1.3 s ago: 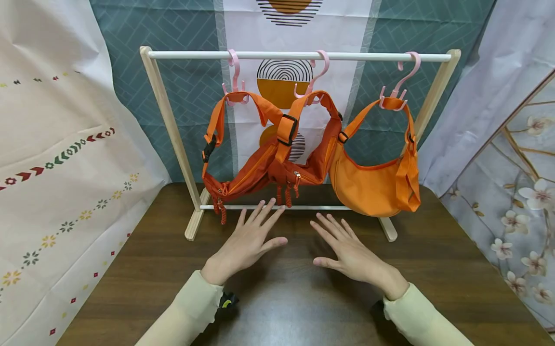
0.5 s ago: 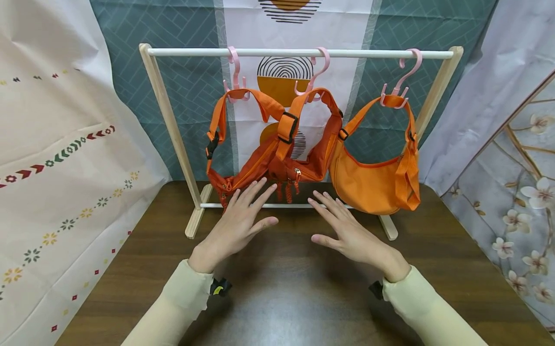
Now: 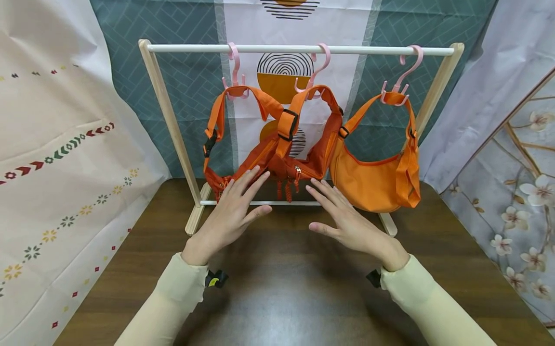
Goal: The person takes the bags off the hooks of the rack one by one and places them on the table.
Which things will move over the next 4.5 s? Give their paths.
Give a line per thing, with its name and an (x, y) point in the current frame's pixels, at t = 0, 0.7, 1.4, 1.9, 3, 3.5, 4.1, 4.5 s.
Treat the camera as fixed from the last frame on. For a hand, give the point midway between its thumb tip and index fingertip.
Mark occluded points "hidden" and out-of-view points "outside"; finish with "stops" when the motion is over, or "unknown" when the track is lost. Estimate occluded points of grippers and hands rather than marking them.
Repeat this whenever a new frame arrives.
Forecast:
left hand: (267, 190) (256, 170) (248, 148) (244, 139) (237, 100) (236, 68) (243, 49) (243, 48)
right hand: (306, 207) (303, 189) (297, 171) (291, 161) (278, 127) (273, 114) (268, 106) (260, 99)

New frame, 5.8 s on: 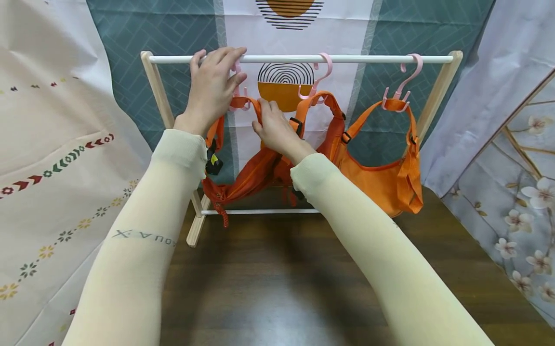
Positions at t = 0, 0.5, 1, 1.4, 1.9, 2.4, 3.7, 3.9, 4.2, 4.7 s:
dark orange waist bag: (252, 176) (252, 176) (255, 179) (260, 189) (260, 189) (261, 190) (215, 203) stops
left hand: (244, 61) (244, 61) (244, 61) (243, 61) (224, 78) (234, 165) (177, 111) (186, 108) (190, 103) (193, 103)
right hand: (253, 108) (252, 101) (245, 90) (238, 94) (241, 93) (245, 93) (251, 164) (252, 176) (257, 182) (261, 189)

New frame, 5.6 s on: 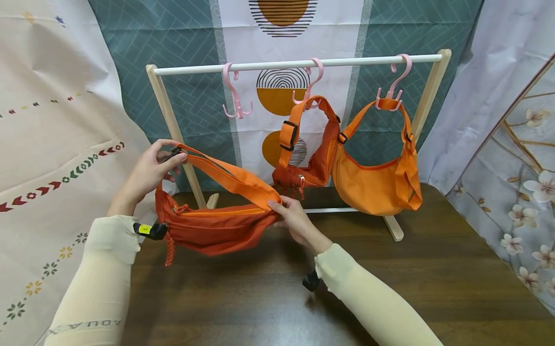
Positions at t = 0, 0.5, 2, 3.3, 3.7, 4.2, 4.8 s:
dark orange waist bag: (217, 223) (217, 236) (202, 243) stops
left hand: (180, 151) (181, 171) (157, 208) (155, 221) (149, 215) (157, 196) (182, 183)
right hand: (264, 201) (259, 215) (248, 224) (247, 230) (251, 228) (257, 223) (264, 213)

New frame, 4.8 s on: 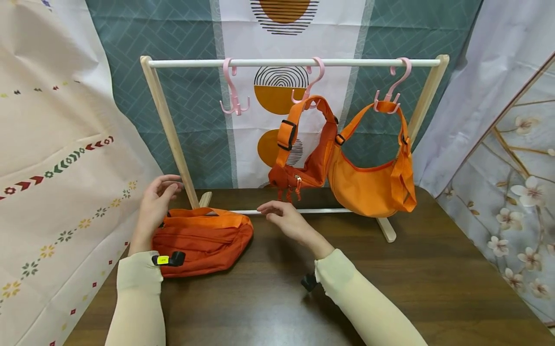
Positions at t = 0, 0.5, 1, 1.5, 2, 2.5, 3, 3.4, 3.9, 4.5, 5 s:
left hand: (175, 181) (207, 176) (218, 173) (235, 165) (253, 157) (261, 147) (275, 138) (280, 133) (280, 126) stops
right hand: (260, 213) (272, 205) (285, 195) (302, 180) (316, 162) (321, 146) (325, 126) (324, 116) (325, 100) (316, 73) (305, 68)

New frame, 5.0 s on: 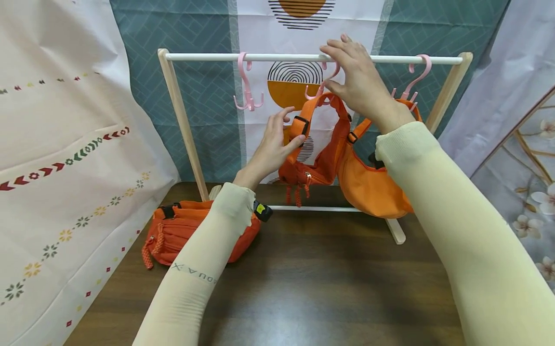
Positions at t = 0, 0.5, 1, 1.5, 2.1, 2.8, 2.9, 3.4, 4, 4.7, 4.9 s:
dark orange waist bag: (317, 166) (317, 166) (315, 167) (316, 167) (309, 167) (314, 165) (315, 167) (310, 179) (300, 186) (296, 188) (293, 190)
left hand: (297, 122) (298, 123) (302, 128) (299, 127) (284, 109) (295, 86) (295, 84) (297, 98) (287, 109) (282, 112) (276, 116)
right hand: (321, 64) (323, 63) (322, 63) (322, 63) (321, 63) (321, 64) (321, 64) (322, 63) (339, 95) (327, 166) (329, 166)

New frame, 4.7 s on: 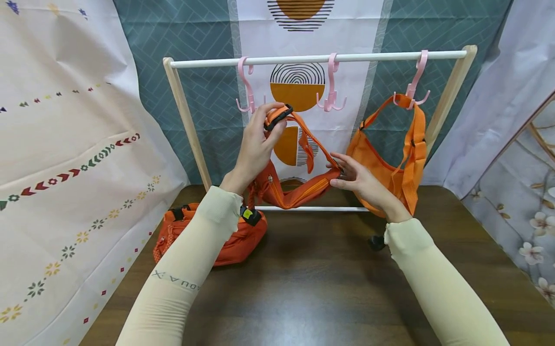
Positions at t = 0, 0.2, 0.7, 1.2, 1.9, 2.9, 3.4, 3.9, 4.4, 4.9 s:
dark orange waist bag: (297, 188) (296, 190) (317, 182) (331, 175) (341, 176) (324, 198) (321, 213) (320, 226) (318, 237) (320, 238)
left hand: (282, 114) (276, 117) (267, 147) (276, 170) (287, 202) (266, 189) (265, 198) (266, 208) (268, 217) (271, 218)
right hand: (330, 166) (332, 166) (353, 138) (354, 115) (362, 114) (379, 166) (374, 190) (372, 205) (367, 216) (368, 216)

